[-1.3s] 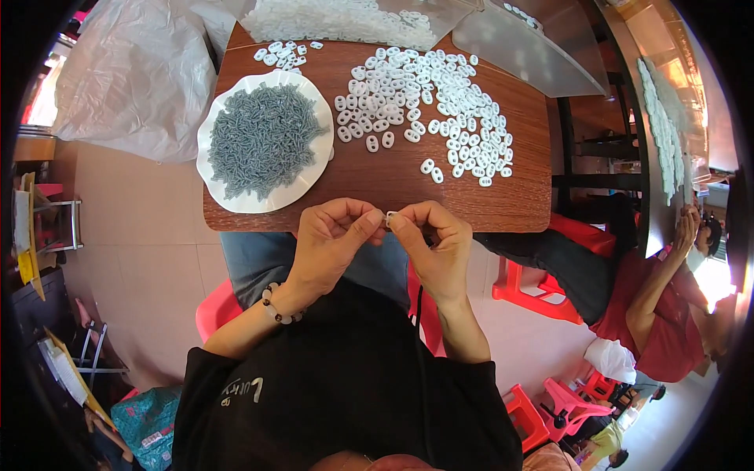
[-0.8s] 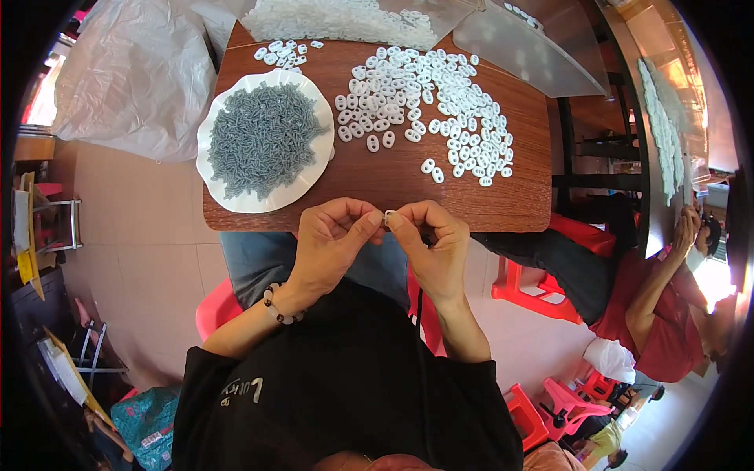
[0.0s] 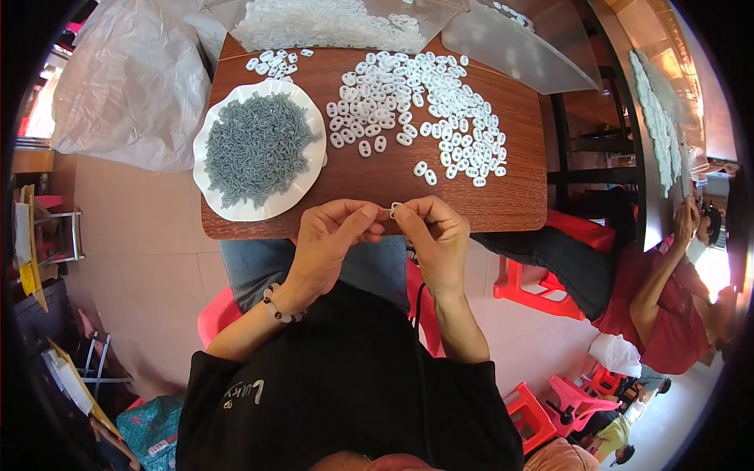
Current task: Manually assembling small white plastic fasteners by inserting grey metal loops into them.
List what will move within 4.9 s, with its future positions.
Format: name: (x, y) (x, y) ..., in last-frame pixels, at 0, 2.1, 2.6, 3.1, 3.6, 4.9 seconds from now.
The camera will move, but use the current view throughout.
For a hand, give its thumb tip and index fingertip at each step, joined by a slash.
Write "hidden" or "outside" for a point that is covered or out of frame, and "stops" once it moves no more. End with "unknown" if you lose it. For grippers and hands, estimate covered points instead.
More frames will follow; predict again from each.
small white plastic plunger insert: (395, 211) (384, 214) (393, 206) (417, 198) (439, 194) (413, 224)
white oval two-hole fastener shell: (364, 148) (364, 148) (364, 148) (364, 148) hidden (386, 217)
small grey metal spring: (386, 210) (378, 213) (385, 204) (408, 195) (431, 189) (405, 221)
left hand: (367, 209)/(381, 209) (370, 212)/(376, 209) (358, 202)/(372, 204) (358, 172)/(362, 165) (365, 159)/(364, 135) (385, 231)/(388, 196)
right hand: (401, 210)/(398, 215) (388, 214)/(389, 219) (398, 206)/(397, 210) (420, 201)/(418, 206) (446, 196)/(443, 199) (422, 225)/(418, 228)

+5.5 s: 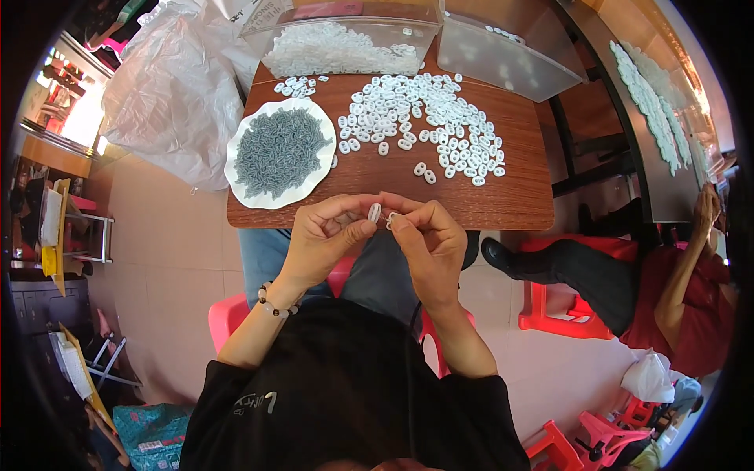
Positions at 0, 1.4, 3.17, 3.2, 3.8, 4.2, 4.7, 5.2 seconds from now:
small white plastic plunger insert: (392, 220) (376, 226) (377, 246) (377, 246) (376, 247) (372, 242) (419, 194) (420, 188)
white oval two-hole fastener shell: (375, 213) (365, 227) (374, 251) (373, 251) (375, 252) (372, 247) (416, 197) (416, 190)
left hand: (372, 226)/(378, 200) (367, 241)/(368, 215) (361, 257)/(364, 233) (362, 257)/(365, 234) (355, 258)/(360, 231) (352, 254)/(360, 230) (404, 205)/(408, 183) (404, 199)/(411, 176)
right hand: (398, 220)/(399, 225) (382, 233)/(379, 230) (393, 250)/(358, 244) (393, 250)/(359, 245) (392, 253)/(362, 248) (388, 243)/(359, 245) (440, 188)/(408, 195) (435, 186)/(410, 189)

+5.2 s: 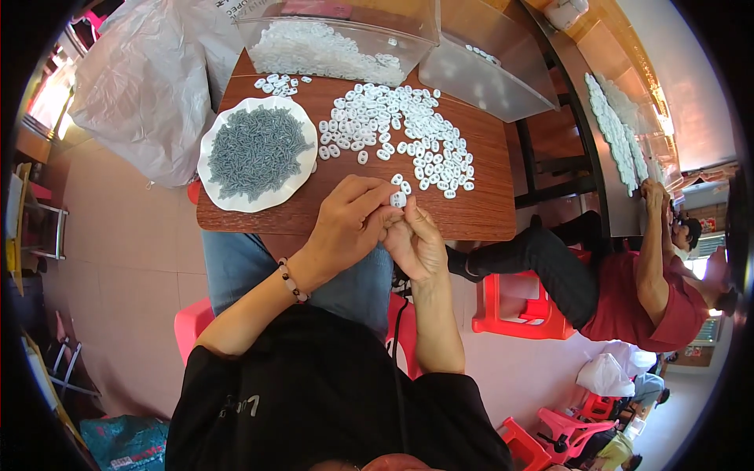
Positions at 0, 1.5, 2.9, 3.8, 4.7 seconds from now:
white oval two-hole fastener shell: hidden hidden hidden (379, 198) (347, 226)
left hand: (386, 209)/(396, 187) (395, 202)/(411, 182) (356, 117)/(356, 110) (377, 203)/(377, 197) (341, 226)/(349, 225)
right hand: (416, 197)/(392, 199) (428, 193)/(407, 185) (412, 194)/(386, 196) (382, 211)/(392, 195) (348, 238)/(351, 218)

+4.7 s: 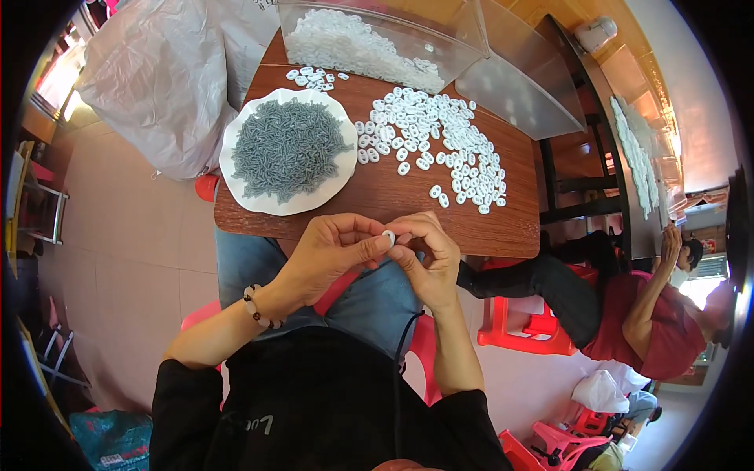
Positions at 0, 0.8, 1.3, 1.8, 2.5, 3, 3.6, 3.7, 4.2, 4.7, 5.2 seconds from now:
white oval two-hole fastener shell: (388, 238) (368, 250) (361, 247) (355, 239) hidden hidden hidden hidden hidden hidden (251, 135)
left hand: (383, 238)/(388, 237) (365, 237)/(369, 244) (360, 233)/(370, 237) (354, 226)/(365, 230) (296, 145)/(299, 156) (222, 136)/(235, 141) (258, 157)/(256, 156) (269, 153)/(267, 153) (254, 134)/(248, 136) (269, 136)/(263, 140) (287, 118)/(291, 134)
right hand: (387, 250)/(391, 229) (413, 188)/(411, 182) (420, 149)/(418, 141) (415, 152)/(421, 146) (404, 175)/(404, 172) (397, 174)/(395, 179) (388, 199)/(385, 201) (388, 199)/(383, 200) (380, 210)/(377, 208) (378, 214)/(375, 209) (350, 183)/(343, 173)

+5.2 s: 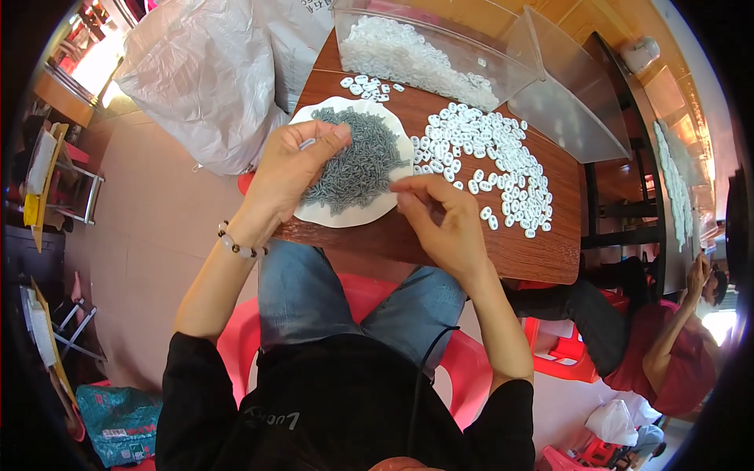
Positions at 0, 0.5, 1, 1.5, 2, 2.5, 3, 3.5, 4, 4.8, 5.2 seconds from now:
white oval two-hole fastener shell: (307, 144) (325, 169) (324, 165) (342, 192) (363, 223) (382, 253) (380, 256) (381, 257) (384, 256) (434, 282) (434, 283)
small white plastic plunger insert: hidden hidden hidden hidden hidden (438, 253) (432, 259) (428, 260) (434, 256) (455, 277) (455, 279)
small grey metal spring: hidden (370, 167) (383, 184) (397, 202) (410, 219) (428, 254) (426, 260) (423, 258) (426, 254) (450, 273) (451, 276)
left hand: (346, 130)/(349, 146) (366, 152)/(370, 163) (353, 144)/(348, 163) (349, 148)/(348, 179) (402, 211)/(406, 226) (421, 250)/(424, 257) (422, 253)/(420, 260) (421, 258)/(417, 261) (393, 231)/(417, 250) (436, 276)/(436, 245) (426, 281)/(438, 278)
right hand: (406, 200)/(400, 189) (370, 179)/(362, 181) (371, 169)/(370, 174) (370, 189)/(372, 170) (421, 230)/(419, 225) (440, 256)/(440, 244) (436, 263)/(438, 246) (433, 264)/(434, 250) (438, 260)/(440, 245) (463, 277)/(456, 275) (465, 279)/(457, 277)

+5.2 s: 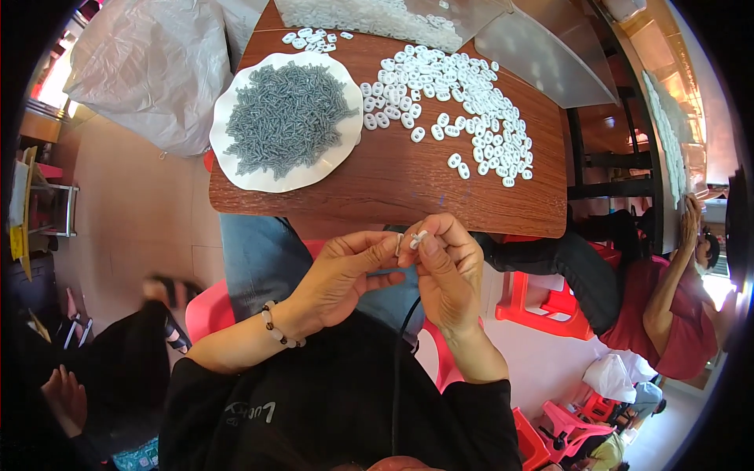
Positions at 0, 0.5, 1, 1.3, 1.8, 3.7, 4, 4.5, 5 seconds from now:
white oval two-hole fastener shell: (398, 244) (386, 235) (385, 238) (384, 237) (383, 238) (401, 196) (402, 156) (368, 183) (349, 203)
small white plastic plunger insert: (418, 239) (406, 247) (405, 248) (402, 248) (401, 251) (415, 205) (433, 149) (453, 160) (482, 166)
small grey metal spring: (412, 235) (398, 243) (397, 244) (395, 242) (393, 245) hidden hidden hidden hidden
left hand: (388, 242)/(403, 238) (373, 227)/(385, 229) (373, 233)/(382, 231) (371, 234)/(379, 229) (370, 235)/(379, 230) (388, 192)/(407, 195) (393, 152)/(402, 152) (363, 173)/(374, 174) (345, 189)/(356, 193)
right hand: (429, 238)/(421, 236) (415, 241)/(414, 242) (411, 241)/(413, 245) (408, 240)/(411, 245) (408, 243)/(410, 246) (421, 191)/(416, 201) (441, 138)/(428, 140) (457, 150)/(447, 146) (489, 157)/(479, 153)

